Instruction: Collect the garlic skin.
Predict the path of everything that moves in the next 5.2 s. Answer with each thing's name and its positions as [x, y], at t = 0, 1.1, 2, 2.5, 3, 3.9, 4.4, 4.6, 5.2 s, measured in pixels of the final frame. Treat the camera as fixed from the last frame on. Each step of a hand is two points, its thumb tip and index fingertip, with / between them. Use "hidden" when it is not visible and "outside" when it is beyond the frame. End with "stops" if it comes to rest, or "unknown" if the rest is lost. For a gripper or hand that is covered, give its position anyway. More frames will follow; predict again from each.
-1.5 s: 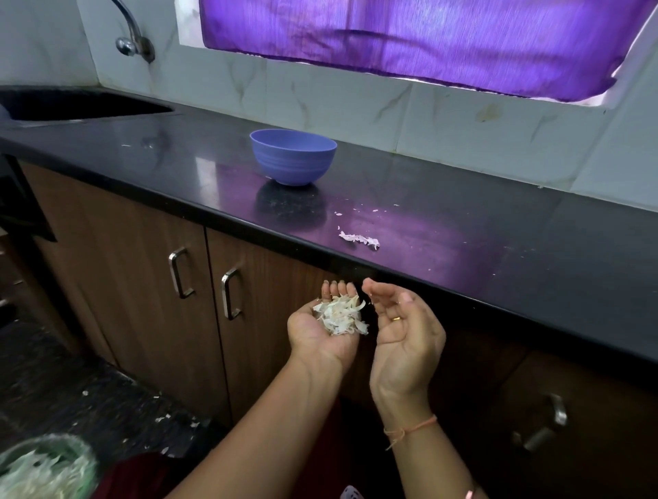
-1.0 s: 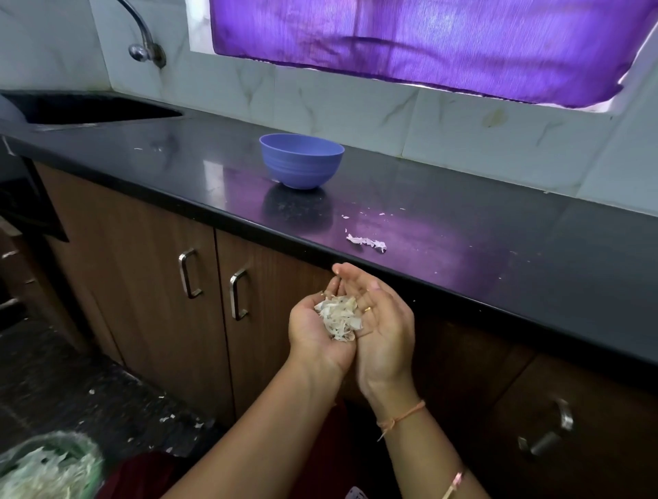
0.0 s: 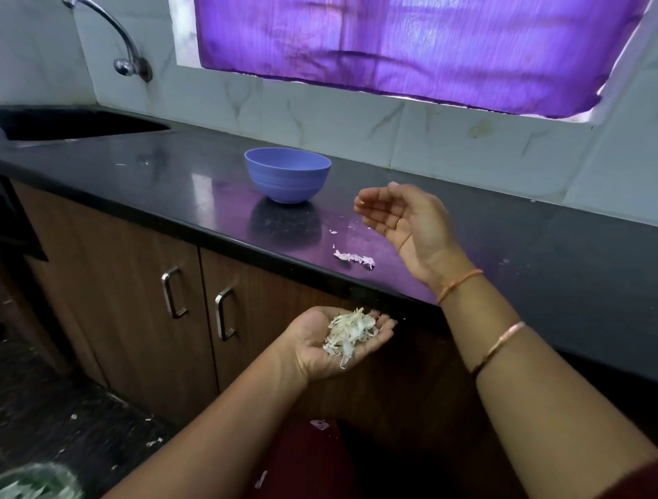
handful of garlic skins: [350, 332] hidden [338, 317] hidden hidden [324, 311] stops
right hand: [385, 187]/[362, 195] [341, 228]/[320, 242] [334, 222]/[319, 239] [379, 210]/[375, 217] [337, 234]/[313, 244] [334, 209]/[317, 218] [317, 229]/[290, 250] [327, 194]/[308, 196] [332, 232]/[309, 252]

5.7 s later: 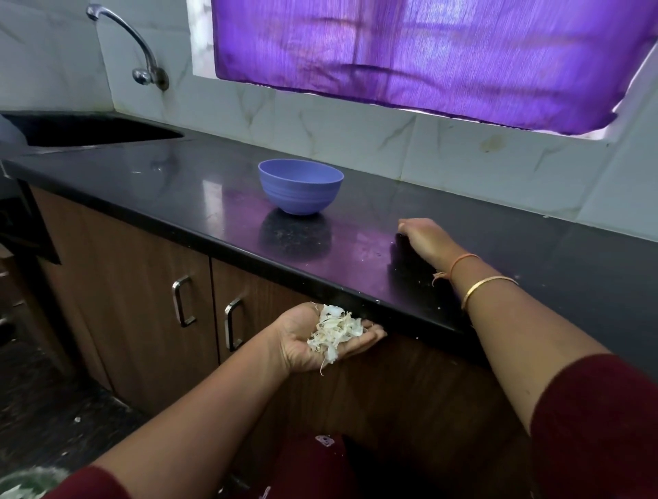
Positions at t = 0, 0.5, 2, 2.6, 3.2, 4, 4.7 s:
handful of garlic skins: [335, 331] [343, 334] [344, 335] [341, 334] [342, 337] [287, 393] [20, 427]
left hand: [351, 318]/[378, 328] [359, 313]/[389, 327] [361, 320]/[387, 334] [358, 321]/[384, 331] [363, 316]/[391, 321] [284, 369]/[305, 359] [3, 405]/[20, 379]
right hand: [406, 231]/[396, 246] [358, 261]/[330, 265] [415, 214]/[399, 207] [393, 231]/[385, 239] [338, 269]/[313, 274] [321, 373]/[318, 348] [53, 384]/[28, 373]

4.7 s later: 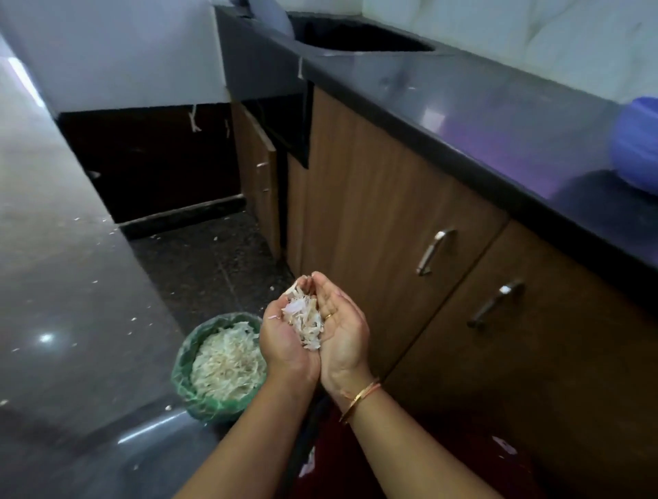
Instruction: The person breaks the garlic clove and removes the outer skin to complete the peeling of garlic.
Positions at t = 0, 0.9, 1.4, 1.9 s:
left hand: [293, 294]/[310, 279] [213, 313]/[210, 310] unknown
right hand: [328, 294]/[311, 274] [225, 299]/[221, 298] unknown

